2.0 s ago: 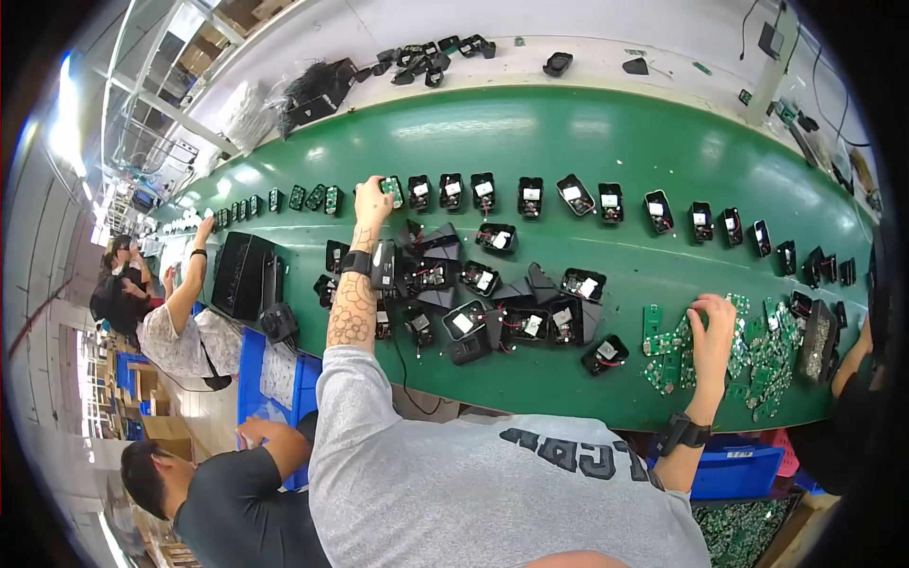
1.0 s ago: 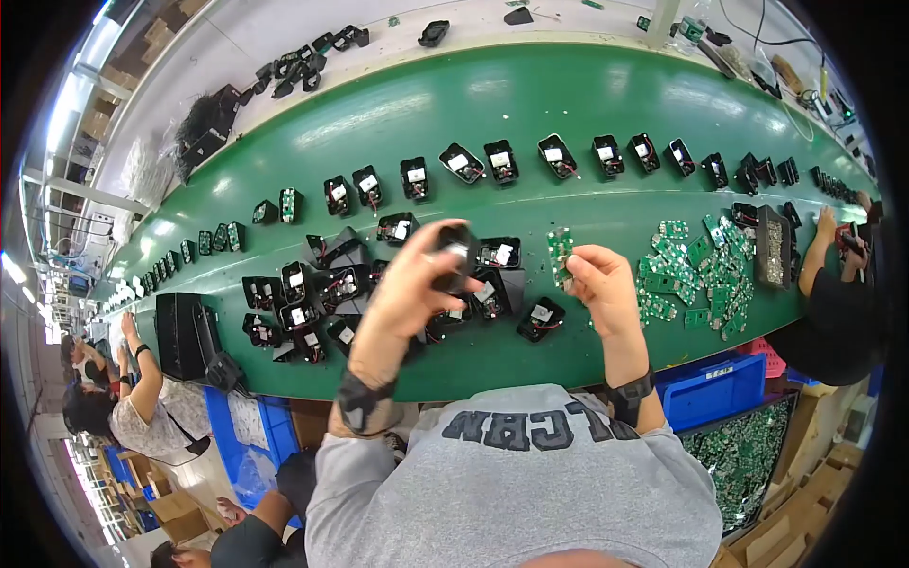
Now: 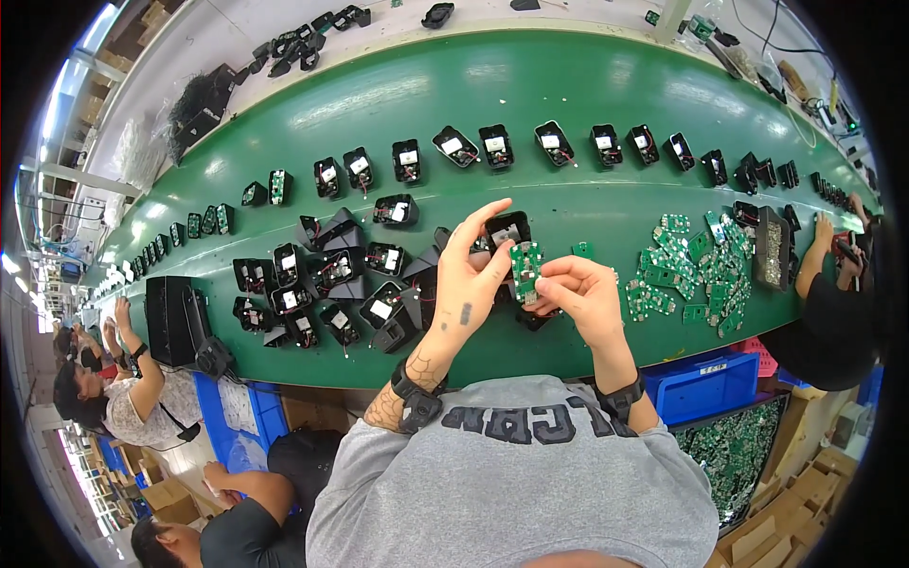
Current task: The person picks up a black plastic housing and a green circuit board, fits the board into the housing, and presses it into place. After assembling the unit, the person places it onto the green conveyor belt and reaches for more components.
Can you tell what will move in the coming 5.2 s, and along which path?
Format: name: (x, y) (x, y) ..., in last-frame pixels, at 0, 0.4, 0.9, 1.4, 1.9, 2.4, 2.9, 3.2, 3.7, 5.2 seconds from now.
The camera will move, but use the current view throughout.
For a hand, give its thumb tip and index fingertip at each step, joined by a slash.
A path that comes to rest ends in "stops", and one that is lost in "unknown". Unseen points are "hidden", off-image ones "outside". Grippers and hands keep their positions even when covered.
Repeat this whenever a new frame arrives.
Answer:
black plastic housing: (508, 241) (531, 251) (529, 253) (521, 241) (529, 244) (539, 251) (545, 253) (547, 255) (547, 257) (561, 263)
green circuit board: (525, 271) (536, 260) (535, 265) (532, 242) (549, 240) hidden hidden hidden (569, 260) (569, 268)
left hand: (508, 247)/(503, 204) (531, 282)/(521, 208) (529, 280)/(524, 211) (537, 264)/(519, 207) (541, 255)/(530, 209) (538, 259)/(541, 223) (544, 264)/(552, 223) (547, 266)/(556, 226) (566, 277)/(554, 232) (561, 269)/(573, 216)
right hand: (539, 284)/(537, 274) (550, 273)/(555, 255) (580, 259)/(586, 240) (550, 270)/(556, 260) (565, 252)/(567, 244) (558, 263)/(551, 266) (560, 267)/(550, 267) (562, 266)/(552, 268) (590, 248)/(579, 245) (585, 264)/(590, 246)

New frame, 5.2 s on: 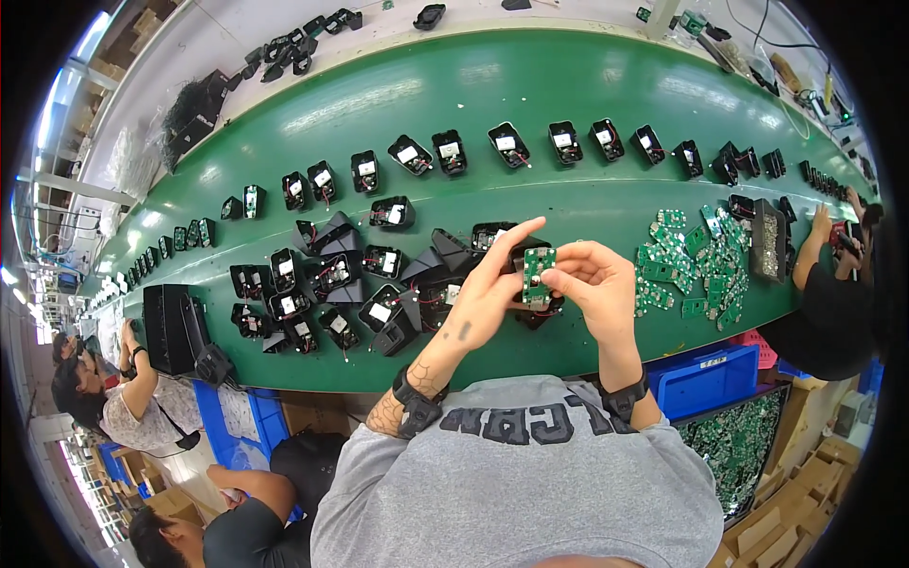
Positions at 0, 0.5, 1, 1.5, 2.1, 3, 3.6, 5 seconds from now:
black plastic housing: (530, 270) (554, 277) (552, 284) (562, 277) (584, 267) (454, 108) (465, 118) (465, 118)
green circuit board: (538, 275) (556, 274) (552, 288) (564, 274) (585, 267) (457, 104) (465, 116) (465, 116)
black plastic housing: (294, 190) (294, 190) (294, 190) (294, 190) (294, 190) (294, 190) hidden (547, 243)
left hand: (523, 278)/(535, 222) (550, 295)/(542, 222) (550, 307)/(551, 228) (562, 295)/(557, 226) (568, 300)/(570, 231) (442, 113)/(424, 105) (283, 155)/(273, 150) (561, 262)/(549, 208)
right hand: (548, 273)/(554, 253) (548, 278)/(546, 236) (547, 293)/(543, 241) (557, 275)/(552, 233) (579, 263)/(573, 228) (613, 282)/(628, 254) (659, 256)/(661, 254) (617, 249)/(614, 221)

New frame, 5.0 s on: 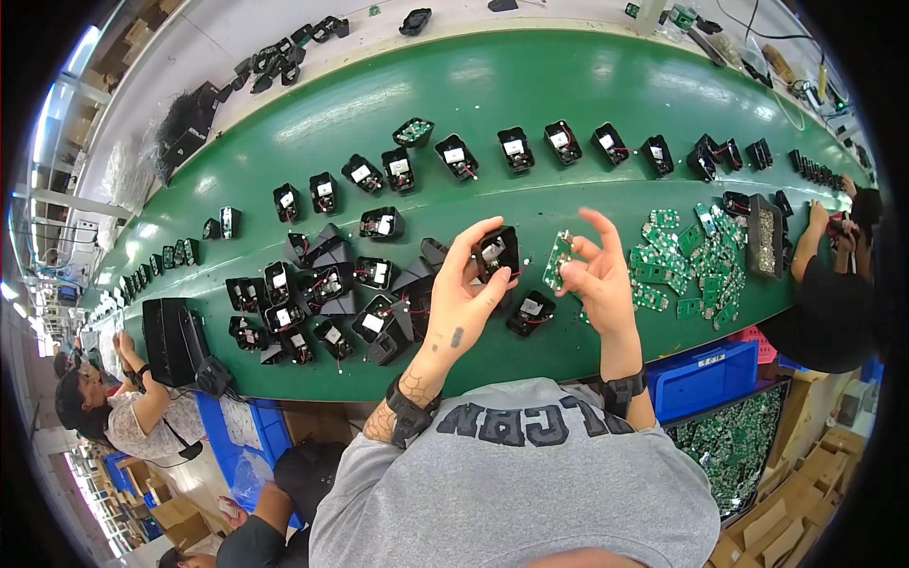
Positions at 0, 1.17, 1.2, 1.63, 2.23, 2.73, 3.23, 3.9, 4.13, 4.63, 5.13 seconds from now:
black plastic housing: (497, 254) (503, 255) (505, 253) (513, 260) (522, 260) (522, 257) (534, 258) (533, 258) (530, 262) (528, 268) (536, 267)
green circuit board: (560, 261) (525, 266) (525, 264) (524, 260) (535, 260) (545, 260) hidden hidden hidden (552, 271) (541, 267)
left hand: (507, 274)/(494, 220) (515, 273)/(505, 226) (516, 274)/(505, 225) (528, 270)/(513, 231) (525, 272)/(533, 247) (525, 270)/(531, 242) (529, 283)/(552, 252) (535, 275)/(545, 245) (531, 277)/(545, 246) (535, 291)/(531, 229) (527, 276)/(527, 226)
right hand: (568, 259)/(565, 229) (543, 270)/(546, 268) (543, 271)/(547, 267) (541, 274)/(547, 259) (536, 283)/(537, 281) (539, 281)/(541, 275) (544, 279)/(541, 272) (547, 281)/(550, 275) (547, 277)/(552, 270) (555, 273)/(554, 267) (548, 267)/(563, 256)

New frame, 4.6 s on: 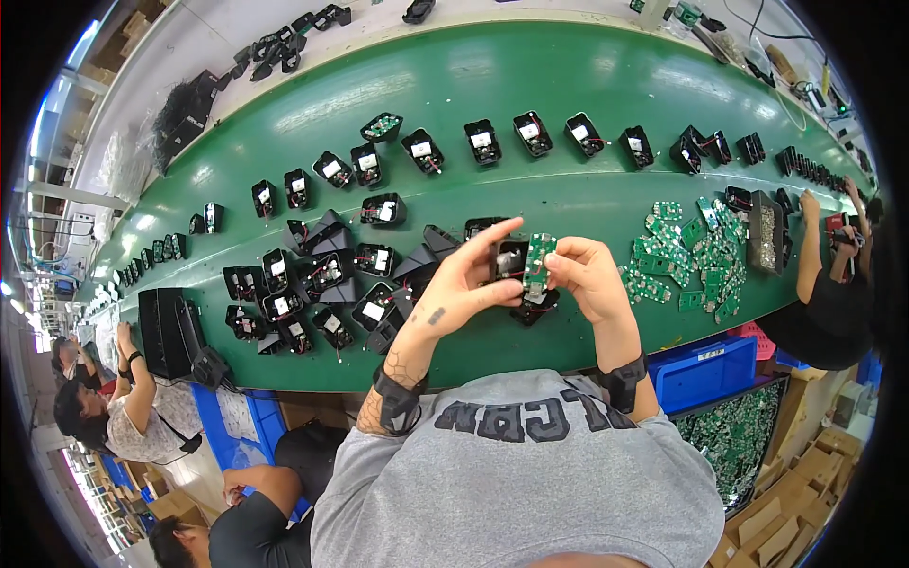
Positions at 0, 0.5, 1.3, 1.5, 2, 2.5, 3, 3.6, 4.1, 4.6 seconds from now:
black plastic housing: (511, 263) (520, 262) (537, 277) (536, 276) (554, 257) (553, 254) (597, 221) (416, 111) (395, 108) (395, 108)
green circuit board: (538, 266) (526, 261) (536, 274) (537, 273) (556, 257) (554, 253) (600, 220) (417, 109) (394, 106) (394, 106)
black plastic housing: (263, 199) (263, 199) (263, 199) (263, 199) (263, 199) (263, 199) (263, 199) (263, 199) (259, 201) (349, 221)
green circuit board: hidden hidden hidden hidden hidden hidden hidden (599, 274) (595, 241) (534, 289)
left hand: (520, 286)/(518, 221) (513, 270)/(515, 217) (543, 293)/(529, 217) (538, 293)/(534, 225) (547, 290)/(533, 210) (534, 283)/(530, 215) (564, 235)/(577, 184) (396, 119)/(389, 115) (273, 197)/(260, 185) (384, 211)/(370, 169)
right hand: (543, 267)/(543, 261) (536, 261)/(551, 249) (537, 281)/(531, 235) (539, 274)/(536, 235) (551, 259)/(548, 224) (546, 259)/(551, 224) (585, 226)/(590, 196) (606, 284)/(605, 272) (611, 246)/(611, 232) (560, 278)/(555, 264)

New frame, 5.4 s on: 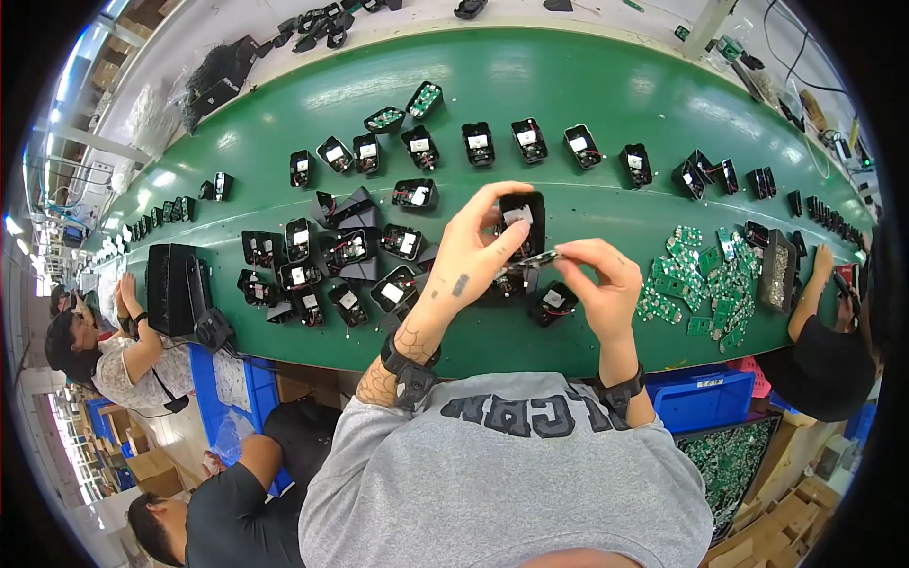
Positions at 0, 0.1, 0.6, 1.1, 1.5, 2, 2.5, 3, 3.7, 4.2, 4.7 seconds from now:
black plastic housing: (521, 224) (537, 234) (534, 231) (539, 236) (535, 253) (550, 267) (553, 255) (562, 248) (589, 247) (598, 247) (614, 253)
green circuit board: (533, 260) (544, 259) (552, 248) (558, 237) (561, 237) (575, 239) (574, 239) (585, 252) (601, 253) (598, 247) (609, 251)
left hand: (521, 228)/(523, 183) (542, 248)/(540, 203) (546, 248)/(538, 206) (556, 251)/(541, 204) (551, 247)/(538, 225) (561, 261)/(553, 241) (563, 260)/(560, 233) (570, 281)/(566, 228) (581, 268)/(585, 218) (583, 254)/(585, 209) (597, 266)/(603, 216)
right hand: (558, 267)/(558, 254) (566, 259)/(566, 244) (562, 286)/(557, 278) (577, 247)/(581, 238) (562, 262)/(568, 256) (564, 264)/(566, 256) (569, 251)/(574, 238) (595, 249)/(592, 250) (611, 249)/(609, 249) (600, 249)/(603, 251) (605, 255)/(605, 216)

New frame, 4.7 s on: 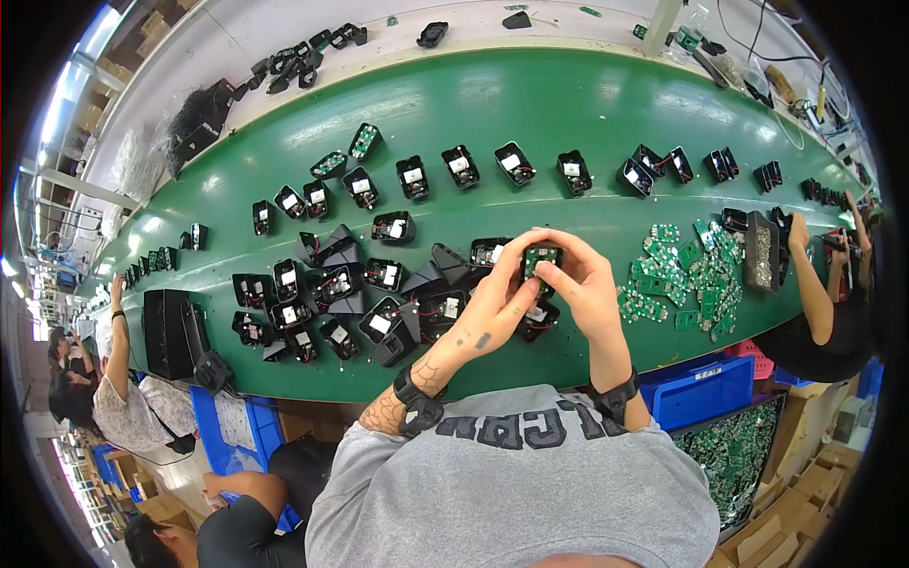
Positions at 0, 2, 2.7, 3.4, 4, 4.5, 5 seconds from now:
black plastic housing: (540, 267) (390, 140) stops
green circuit board: (540, 266) (390, 138) stops
black plastic housing: (263, 217) (236, 218) (529, 258) (534, 259) (545, 262) (547, 255) (558, 256)
green circuit board: hidden hidden (553, 308) (545, 272) (559, 266) (564, 266) (569, 273)
left hand: (535, 282)/(536, 231) (228, 230)/(232, 221) (534, 261)/(531, 226) (544, 265)/(539, 236) (552, 267)/(545, 234) (553, 282)/(562, 237) (551, 288)/(573, 251)
right hand: (540, 269)/(538, 230) (606, 267)/(603, 247) (576, 297)/(575, 284) (568, 295)/(572, 273) (563, 288)/(568, 278) (562, 296)/(563, 289) (568, 297)/(564, 295)

